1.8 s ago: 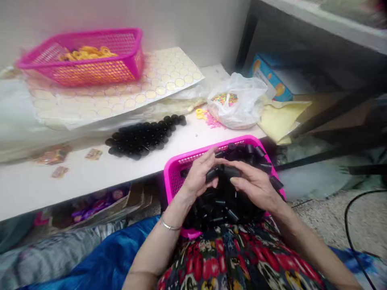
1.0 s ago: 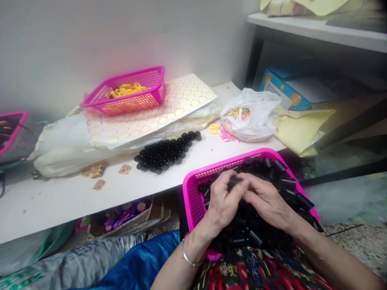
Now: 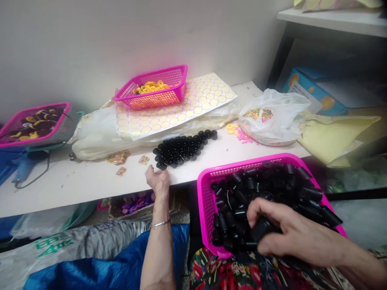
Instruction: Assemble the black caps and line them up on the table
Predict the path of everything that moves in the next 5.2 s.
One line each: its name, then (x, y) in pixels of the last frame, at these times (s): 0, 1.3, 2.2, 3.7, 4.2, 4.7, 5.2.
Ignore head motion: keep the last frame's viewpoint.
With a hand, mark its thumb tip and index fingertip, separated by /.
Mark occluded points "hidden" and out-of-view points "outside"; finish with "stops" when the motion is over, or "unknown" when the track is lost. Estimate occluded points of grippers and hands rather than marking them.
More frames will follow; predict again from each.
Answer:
black cap: (262, 230) (165, 170) (170, 168) stops
black cap: hidden hidden (257, 178) (254, 190) (253, 189) (251, 190) (247, 187)
right hand: (264, 246)/(254, 231) (246, 176)/(244, 176) (258, 178)/(254, 173) (254, 196)/(250, 188) (254, 195)/(250, 189) (251, 197)/(250, 190) (246, 190)/(247, 187)

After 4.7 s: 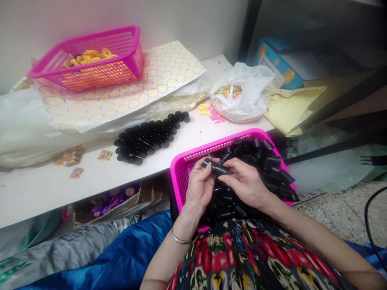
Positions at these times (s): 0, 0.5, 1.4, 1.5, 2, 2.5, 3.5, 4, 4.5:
black cap: (208, 164) (209, 161) (150, 161) stops
black cap: hidden hidden hidden hidden hidden (227, 159) (224, 160) (227, 159) (202, 161)
left hand: (213, 165)/(211, 159) (216, 178)/(213, 162) unknown
right hand: (221, 177)/(220, 170) (215, 171)/(218, 167) (239, 153)/(240, 151) (239, 155)/(239, 151) (242, 160)/(239, 154) (244, 157)/(241, 148) (235, 166)/(233, 150) (232, 170)/(225, 147) (241, 148)/(244, 131)

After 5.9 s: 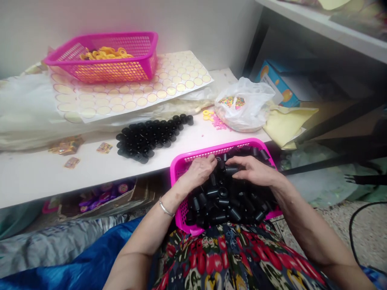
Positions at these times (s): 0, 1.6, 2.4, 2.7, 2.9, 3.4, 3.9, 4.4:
left hand: (206, 170)/(216, 165) (216, 170)/(225, 169) (221, 164)/(217, 156) (217, 158)/(215, 157) (217, 161)/(212, 159) (213, 185)/(220, 180) (229, 202)/(225, 198) (213, 184)/(218, 184)
right hand: (234, 177)/(225, 169) (240, 170)/(234, 162) (238, 171)/(232, 162) (237, 172)/(231, 163) (239, 172)/(232, 164) (243, 175)/(237, 166) (245, 182)/(238, 172) (241, 184)/(234, 175)

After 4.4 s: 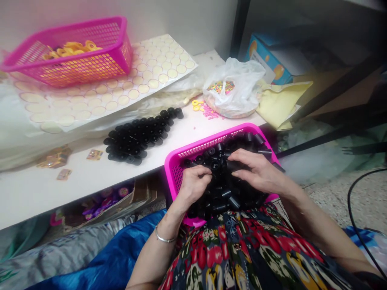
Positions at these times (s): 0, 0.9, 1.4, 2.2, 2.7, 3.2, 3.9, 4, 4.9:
black cap: (206, 175) (208, 170) (211, 168) (115, 172) (114, 167) (114, 167) (114, 167) (114, 167) hidden
black cap: hidden hidden hidden hidden hidden (138, 166) (187, 179) (186, 179) (125, 167)
left hand: (209, 177)/(214, 176) (204, 172)/(203, 167) (216, 171)/(215, 165) (121, 166)/(118, 167) (140, 163)/(131, 159) (131, 164)/(125, 164) (187, 190)/(188, 173) (190, 188)/(189, 173) (138, 159)/(132, 165)
right hand: (236, 172)/(228, 164) (231, 175)/(222, 167) (222, 177)/(215, 168) (222, 172)/(219, 166) (222, 173)/(220, 168) (217, 174)/(214, 172) (188, 187)/(191, 185) (186, 191)/(191, 187) (207, 161)/(209, 162)

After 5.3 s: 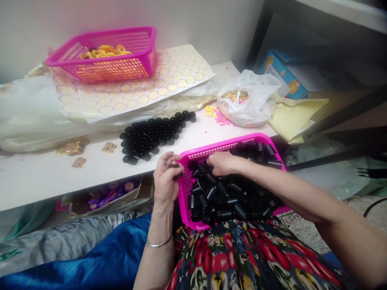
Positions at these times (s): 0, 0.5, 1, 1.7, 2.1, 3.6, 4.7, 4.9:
black cap: (175, 168) (195, 170) (202, 174) hidden hidden hidden hidden hidden
black cap: hidden hidden hidden hidden (219, 178) (138, 162) (136, 160) (136, 160)
left hand: (183, 168)/(174, 154) (207, 179)/(198, 166) (213, 181)/(206, 167) (236, 192)/(241, 191) (232, 191)/(228, 179) (150, 156)/(139, 157) (233, 194)/(227, 180) (235, 194)/(231, 179)
right hand: (217, 172)/(213, 172) (220, 175)/(212, 167) (220, 174)/(217, 164) (244, 176)/(240, 160) (240, 188)/(230, 176) (255, 206)/(241, 198) (234, 183)/(232, 169) (236, 181)/(233, 165)

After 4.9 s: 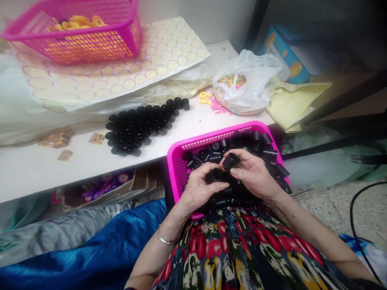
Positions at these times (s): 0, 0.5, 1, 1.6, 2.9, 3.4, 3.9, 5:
black cap: (213, 176) (216, 173) (213, 172) (214, 173) (104, 153) (111, 146) stops
black cap: (230, 162) (229, 161) (227, 163) (224, 169) hidden hidden hidden hidden
black cap: hidden hidden hidden hidden hidden hidden (255, 146) (245, 147)
left hand: (229, 185)/(225, 169) (235, 182)/(228, 167) (230, 180)/(224, 165) (231, 184)/(227, 166) (120, 151)/(111, 150) (208, 170)/(208, 168) (222, 176)/(221, 175) (206, 145)/(206, 146)
right hand: (230, 171)/(227, 155) (231, 165)/(231, 154) (228, 170)/(230, 157) (225, 177)/(221, 165) (256, 154)/(251, 149) (242, 167)/(238, 163) (260, 146)/(252, 136) (242, 152)/(236, 142)

